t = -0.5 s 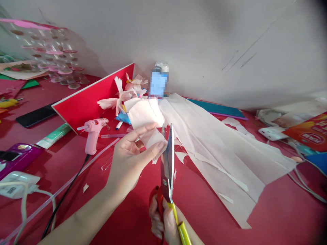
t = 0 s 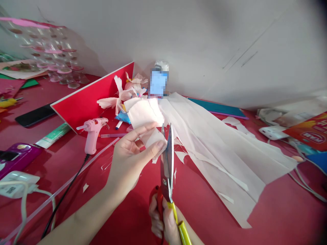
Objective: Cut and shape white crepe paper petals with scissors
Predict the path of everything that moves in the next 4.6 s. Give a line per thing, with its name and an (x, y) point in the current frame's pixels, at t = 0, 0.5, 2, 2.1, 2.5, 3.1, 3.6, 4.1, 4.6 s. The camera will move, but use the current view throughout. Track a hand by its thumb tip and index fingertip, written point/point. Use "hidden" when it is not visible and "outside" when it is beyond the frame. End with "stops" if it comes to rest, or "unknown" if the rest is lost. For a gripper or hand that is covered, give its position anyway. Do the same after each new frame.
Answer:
scissors with red and yellow handles: (167, 189) (167, 189) (171, 194) (171, 194) (172, 195) (172, 194) (172, 194) (172, 192) (200, 167)
folded white crepe paper petal piece: (148, 123) (148, 123) (154, 122) (154, 122) (155, 123) (154, 123) (154, 123) (153, 123) (156, 132)
left hand: (162, 142)/(155, 124) (162, 141)/(156, 124) (166, 144)/(162, 127) (166, 145)/(162, 127) (166, 147)/(162, 128) (166, 146)/(163, 128) (165, 146)/(161, 128) (164, 146)/(163, 128) (159, 139)/(159, 134)
right hand: (157, 207)/(154, 214) (157, 208)/(153, 214) (165, 215)/(159, 221) (163, 213)/(160, 221) (169, 206)/(160, 218) (165, 209)/(159, 218) (161, 212)/(156, 218) (164, 217)/(162, 218) (220, 176)/(191, 194)

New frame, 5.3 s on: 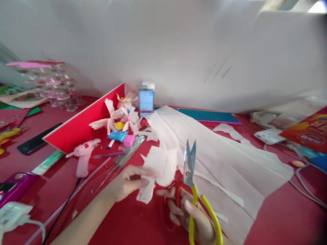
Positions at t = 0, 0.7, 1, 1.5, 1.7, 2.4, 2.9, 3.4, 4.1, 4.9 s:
scissors with red and yellow handles: (189, 180) (205, 181) (206, 182) (208, 182) (209, 183) (205, 178) (205, 178) (198, 174) (202, 174) (202, 174)
folded white crepe paper petal piece: (158, 170) (167, 189) (165, 190) (166, 191) (165, 191) (162, 197) (161, 200) (160, 194) (164, 189) (165, 186)
left hand: (149, 181)/(155, 174) (158, 196)/(166, 185) (159, 196)/(164, 161) (163, 188)/(170, 182) (158, 196)/(168, 175) (163, 190)/(169, 180) (163, 191)/(169, 182) (162, 185)/(167, 173) (160, 176)/(156, 178) (163, 183)/(162, 170)
right hand: (186, 200)/(175, 201) (184, 184)/(186, 191) (185, 182)/(187, 192) (188, 182)/(191, 192) (189, 183)/(189, 192) (186, 178)/(187, 186) (180, 180)/(185, 186) (172, 185)/(180, 188) (179, 181)/(190, 191) (178, 180)/(189, 190)

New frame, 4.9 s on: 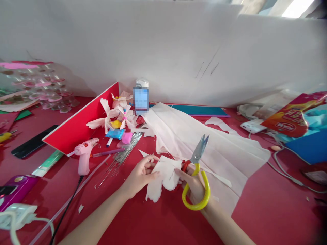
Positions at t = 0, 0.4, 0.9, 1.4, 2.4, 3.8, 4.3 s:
scissors with red and yellow handles: (195, 161) (196, 161) (188, 168) (184, 164) (177, 158) (172, 154) (170, 155)
folded white crepe paper petal piece: (163, 175) (165, 178) (146, 148) (129, 139) (154, 160) (155, 182) (155, 183)
left hand: (162, 173)/(160, 162) (162, 190)/(167, 182) (149, 165)/(148, 149) (130, 156)/(132, 139) (148, 168)/(155, 166) (148, 186)/(162, 176) (146, 187)/(162, 178)
right hand: (174, 168)/(185, 177) (176, 167)/(182, 173) (182, 181)/(177, 186) unknown

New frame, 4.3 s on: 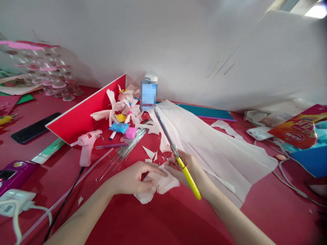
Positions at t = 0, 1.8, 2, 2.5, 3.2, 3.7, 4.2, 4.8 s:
scissors with red and yellow handles: (177, 154) (209, 159) (209, 166) (203, 168) (198, 169) (200, 171) (198, 170) (197, 170)
folded white crepe paper petal piece: (159, 182) (141, 133) (144, 136) (149, 142) (147, 145) stops
left hand: (150, 185)/(167, 177) (143, 151)/(136, 130) (144, 154)/(141, 133) (150, 160)/(149, 139) (152, 157)/(154, 149) stops
right hand: (169, 170)/(174, 165) (206, 170)/(213, 166) (214, 167)/(218, 162) (206, 169)/(210, 163) (206, 169)/(207, 166) (207, 169)/(209, 167) (204, 169)/(205, 166) (204, 168)/(206, 166)

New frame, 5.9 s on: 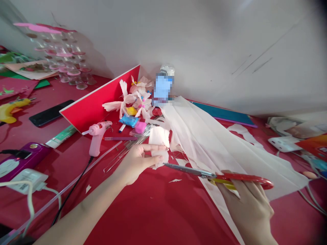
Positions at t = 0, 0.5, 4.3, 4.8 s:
scissors with red and yellow handles: (212, 176) (213, 176) hidden (213, 170)
folded white crepe paper petal piece: (159, 144) (161, 144) (151, 129) (165, 146)
left hand: (166, 158)/(167, 148) (166, 158)/(168, 148) (153, 148)/(155, 128) (163, 162)/(172, 148)

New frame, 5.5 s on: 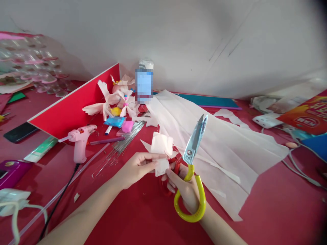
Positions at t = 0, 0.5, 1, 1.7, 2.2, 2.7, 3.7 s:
scissors with red and yellow handles: (189, 159) (188, 157) (187, 159) (212, 150) (202, 163) (199, 165) (198, 163)
folded white crepe paper petal piece: (161, 152) (159, 154) (159, 155) (149, 149) (149, 153) (150, 154) (147, 149)
left hand: (160, 162)/(167, 156) (161, 169)/(165, 163) (161, 170)/(170, 167) (156, 159)/(159, 155) (155, 165)/(159, 160) (158, 165)/(161, 162) (155, 159)/(160, 155)
right hand: (165, 167)/(170, 173) (166, 168)/(171, 175) (165, 170)/(170, 177) (198, 161)/(208, 156) (211, 159)/(210, 161) (206, 158)/(208, 162) (211, 163)/(208, 162)

